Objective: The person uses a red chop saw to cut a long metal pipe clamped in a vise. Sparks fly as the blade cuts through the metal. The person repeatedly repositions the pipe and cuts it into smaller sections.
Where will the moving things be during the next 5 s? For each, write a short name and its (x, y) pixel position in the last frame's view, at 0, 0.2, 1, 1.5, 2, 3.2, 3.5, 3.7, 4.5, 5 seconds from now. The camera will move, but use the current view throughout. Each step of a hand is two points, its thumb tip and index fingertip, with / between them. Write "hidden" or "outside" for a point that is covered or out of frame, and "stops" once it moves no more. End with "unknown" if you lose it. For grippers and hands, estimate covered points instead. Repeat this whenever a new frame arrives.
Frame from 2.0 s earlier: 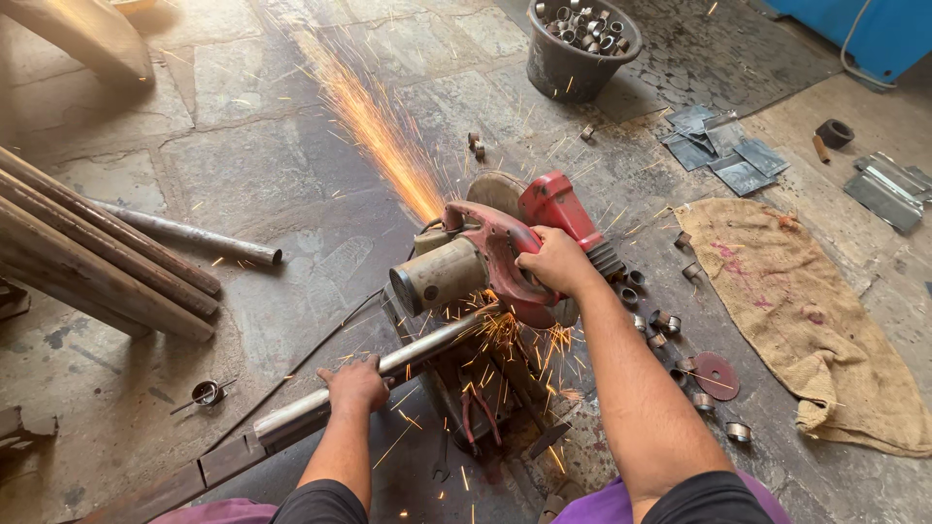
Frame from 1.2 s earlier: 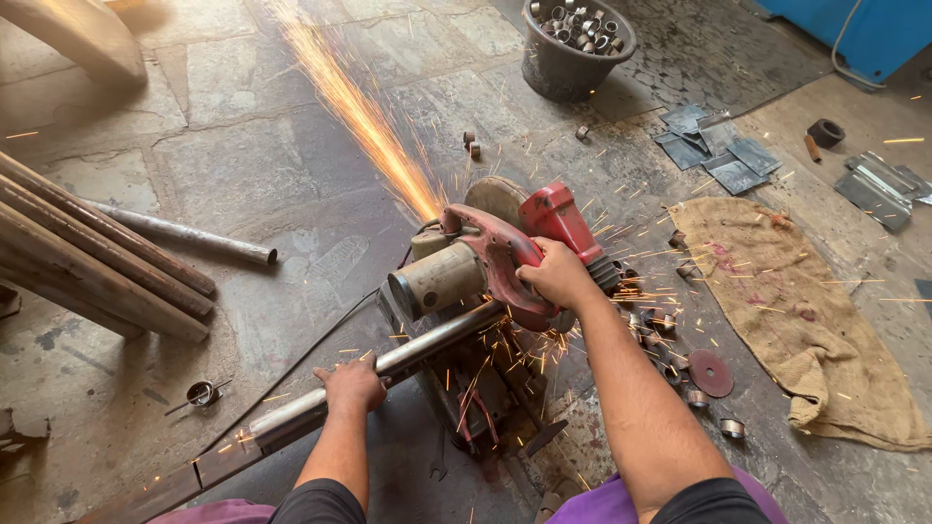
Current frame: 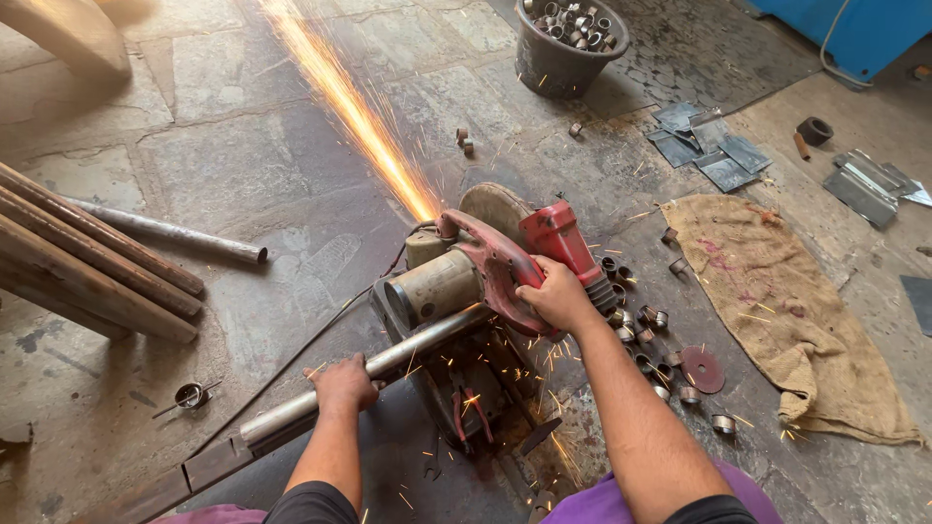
red chop saw: (495, 275) (495, 276) (498, 277) (497, 281) (489, 235) (483, 229) (485, 231) (483, 231) (488, 243) (491, 252)
shiny metal pipe: (371, 370) (370, 370) (371, 370) (369, 373) (381, 367) (423, 385) (375, 365) (384, 365) stops
left hand: (379, 387)/(359, 361) (381, 387)/(357, 360) (379, 391)/(360, 357) (379, 391)/(362, 354) (370, 397)/(356, 362) (392, 394)/(408, 380) (350, 388)/(360, 356) (364, 389)/(368, 356) (389, 381)/(383, 351) (389, 377)/(382, 349)
right hand: (519, 291)/(517, 266) (519, 293)/(518, 269) (522, 298)/(522, 271) (523, 309)/(521, 283) (501, 212)/(503, 209) (491, 205)/(491, 205) (492, 207)/(492, 206) (492, 209)/(492, 209) (507, 223)/(505, 223) (511, 243)/(510, 237)

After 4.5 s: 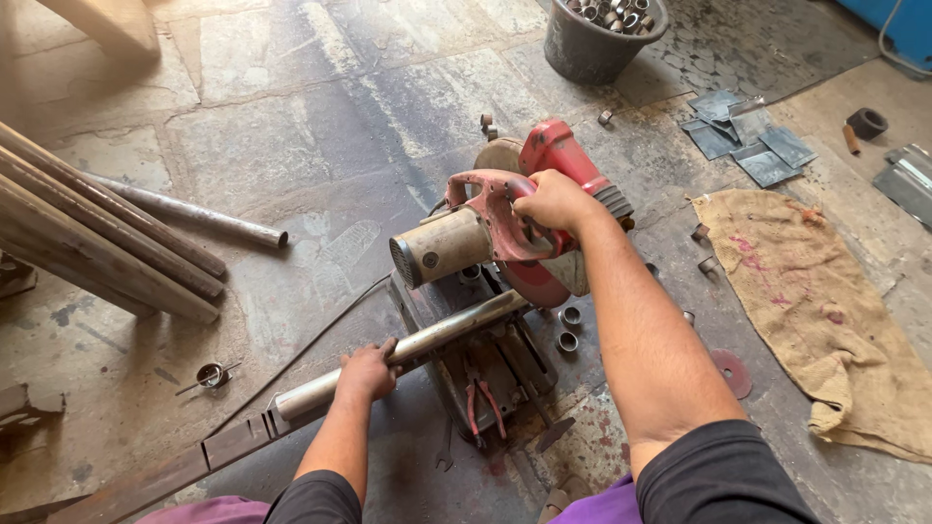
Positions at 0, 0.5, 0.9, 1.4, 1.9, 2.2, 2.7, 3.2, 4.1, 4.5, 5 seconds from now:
red chop saw: (501, 230) (505, 239) (504, 239) (504, 240) (505, 240) (504, 241) (503, 244) (505, 247) (505, 253) stops
left hand: (398, 369)/(394, 338) (399, 365)/(394, 336) (399, 366)/(394, 339) (399, 364)/(392, 334) (399, 363)/(393, 335) (399, 365)/(392, 335) (400, 363)/(391, 334) (398, 365)/(389, 335) (397, 366)/(390, 336) (397, 364)/(389, 335) (398, 364)/(377, 325)
right hand: (521, 210)/(519, 210) (525, 230)/(524, 224) (523, 231)/(524, 225) (524, 231)/(522, 223) (525, 234)/(524, 226) (525, 235)/(523, 226) (524, 238)/(524, 228) (528, 244)/(529, 235) (529, 257)/(526, 239) (529, 262)/(526, 240) (530, 268)/(528, 246)

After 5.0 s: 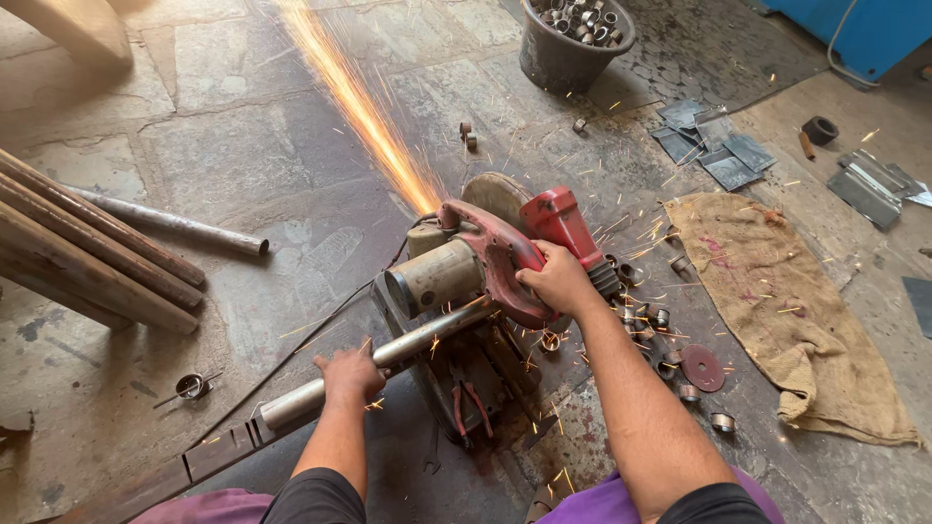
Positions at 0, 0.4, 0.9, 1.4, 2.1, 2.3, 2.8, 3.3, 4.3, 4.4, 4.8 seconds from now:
red chop saw: (495, 265) (494, 266) (496, 269) (496, 271) (499, 272) (498, 272) (493, 253) (486, 223) stops
shiny metal pipe: (382, 358) (377, 358) (379, 359) (380, 359) (380, 359) (380, 359) (383, 354) (386, 351) (369, 356) (363, 355) (332, 348)
left hand: (388, 372)/(366, 334) (383, 375)/(358, 329) (388, 379)/(356, 327) (389, 381)/(356, 326) (390, 385)/(359, 329) (387, 384)/(360, 328) (372, 379)/(363, 348) (372, 371)/(369, 347) (349, 378)/(356, 345) (347, 381)/(348, 346) (326, 367)/(325, 339)
right hand: (519, 275)/(517, 254) (518, 279)/(517, 255) (521, 285)/(520, 261) (522, 287)/(523, 262) (523, 292)/(521, 267) (525, 293)/(524, 269) (519, 258)/(516, 247) (496, 197)/(497, 197) stops

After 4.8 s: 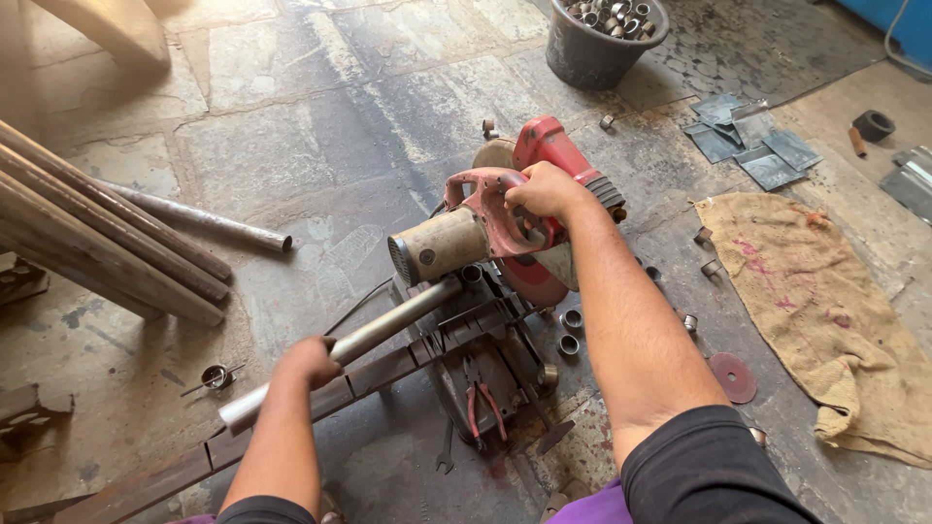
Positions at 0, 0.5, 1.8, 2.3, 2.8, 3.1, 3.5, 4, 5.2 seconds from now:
shiny metal pipe: (344, 352) (365, 348) (411, 373) (408, 354) (398, 358) (407, 354) stops
left hand: (336, 370)/(337, 342) (352, 370)/(355, 341) (383, 397)/(389, 362) (397, 380)/(394, 349) (382, 383)/(377, 350) (390, 381)/(388, 348) stops
right hand: (511, 203)/(511, 203) (510, 195)/(512, 197) (509, 197)/(508, 198) (512, 201)/(512, 201) (511, 202)/(511, 202) (508, 204)/(508, 203) (517, 217)/(516, 217) (519, 231)/(517, 228) (511, 234)/(512, 229)

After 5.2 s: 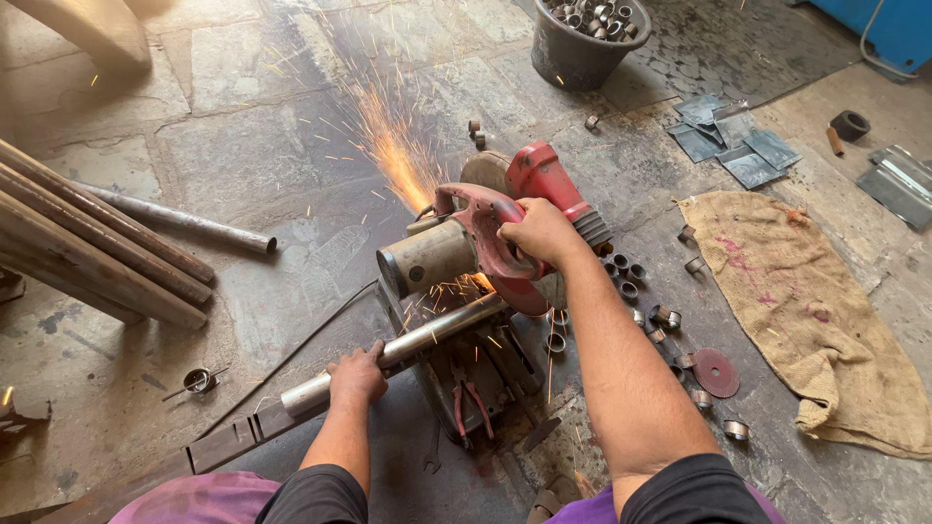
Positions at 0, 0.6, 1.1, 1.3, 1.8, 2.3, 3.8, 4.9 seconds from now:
red chop saw: (488, 245) (489, 246) (489, 247) (489, 249) (489, 254) (490, 257) (492, 262) (495, 268)
right hand: (503, 235)/(504, 229) (505, 237)/(505, 231) (501, 240)/(506, 233) (501, 245)/(507, 237) (504, 251)/(509, 243) (507, 257)/(508, 245) (514, 273)/(512, 253) (518, 283)/(518, 261)

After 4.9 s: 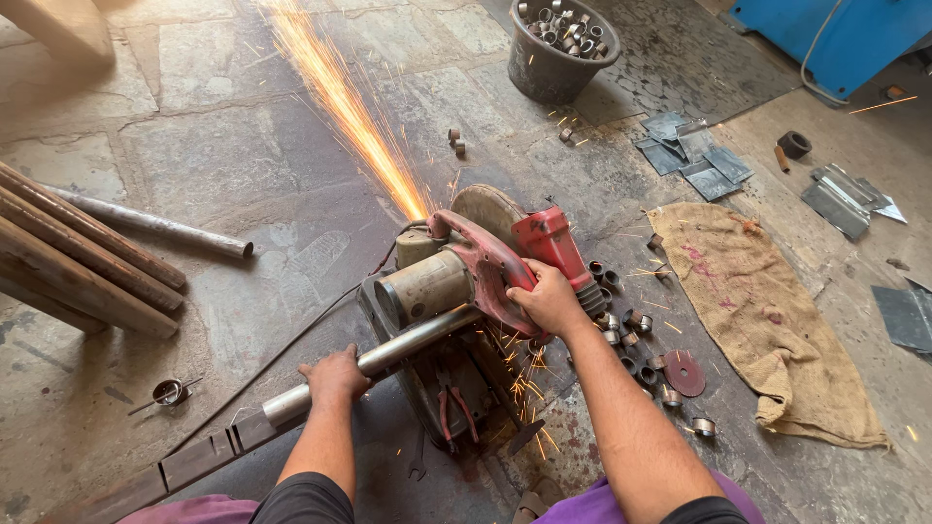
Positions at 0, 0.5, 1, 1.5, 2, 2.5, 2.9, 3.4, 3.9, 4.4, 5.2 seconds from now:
red chop saw: (486, 277) (487, 277) (488, 278) (488, 270) (475, 232) (475, 232) (477, 232) (472, 232) (475, 241) stops
shiny metal pipe: (376, 361) (375, 361) (375, 362) (378, 358) (379, 351) (413, 374) (388, 348) stops
left hand: (368, 384)/(352, 348) (367, 385)/(353, 348) (371, 390)/(355, 351) (366, 384)/(358, 354) (352, 373)/(358, 350) (381, 390)/(395, 367) (364, 377)/(370, 343) (380, 370)/(376, 340) stops
right hand: (509, 291)/(508, 269) (510, 296)/(509, 272) (512, 298)/(510, 275) (511, 282)/(510, 265) (488, 211)/(488, 210) (487, 211)/(488, 209) (490, 212)/(489, 211) (491, 217)/(490, 217) (493, 229)/(493, 227) (494, 237)/(496, 233) (490, 236)/(491, 231)

